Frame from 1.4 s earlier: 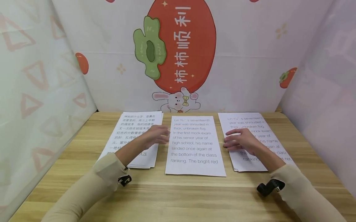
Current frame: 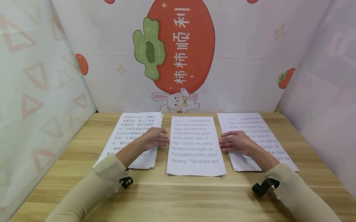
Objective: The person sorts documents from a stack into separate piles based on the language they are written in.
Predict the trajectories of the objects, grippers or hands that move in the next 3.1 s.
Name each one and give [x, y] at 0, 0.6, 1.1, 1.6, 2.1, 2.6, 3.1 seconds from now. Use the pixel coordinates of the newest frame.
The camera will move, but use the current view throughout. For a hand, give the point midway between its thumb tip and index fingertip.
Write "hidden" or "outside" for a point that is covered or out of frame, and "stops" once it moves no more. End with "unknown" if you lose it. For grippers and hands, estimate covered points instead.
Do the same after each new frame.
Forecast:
white sheet with English text: [194, 144] [195, 145] [195, 145] [202, 141] [216, 138] [232, 135] [245, 137]
left hand: [166, 133] [169, 134] [172, 136] [180, 133] [193, 128] [208, 127] [220, 129]
right hand: [222, 139] [219, 140] [219, 139] [226, 134] [239, 130] [255, 127] [266, 128]

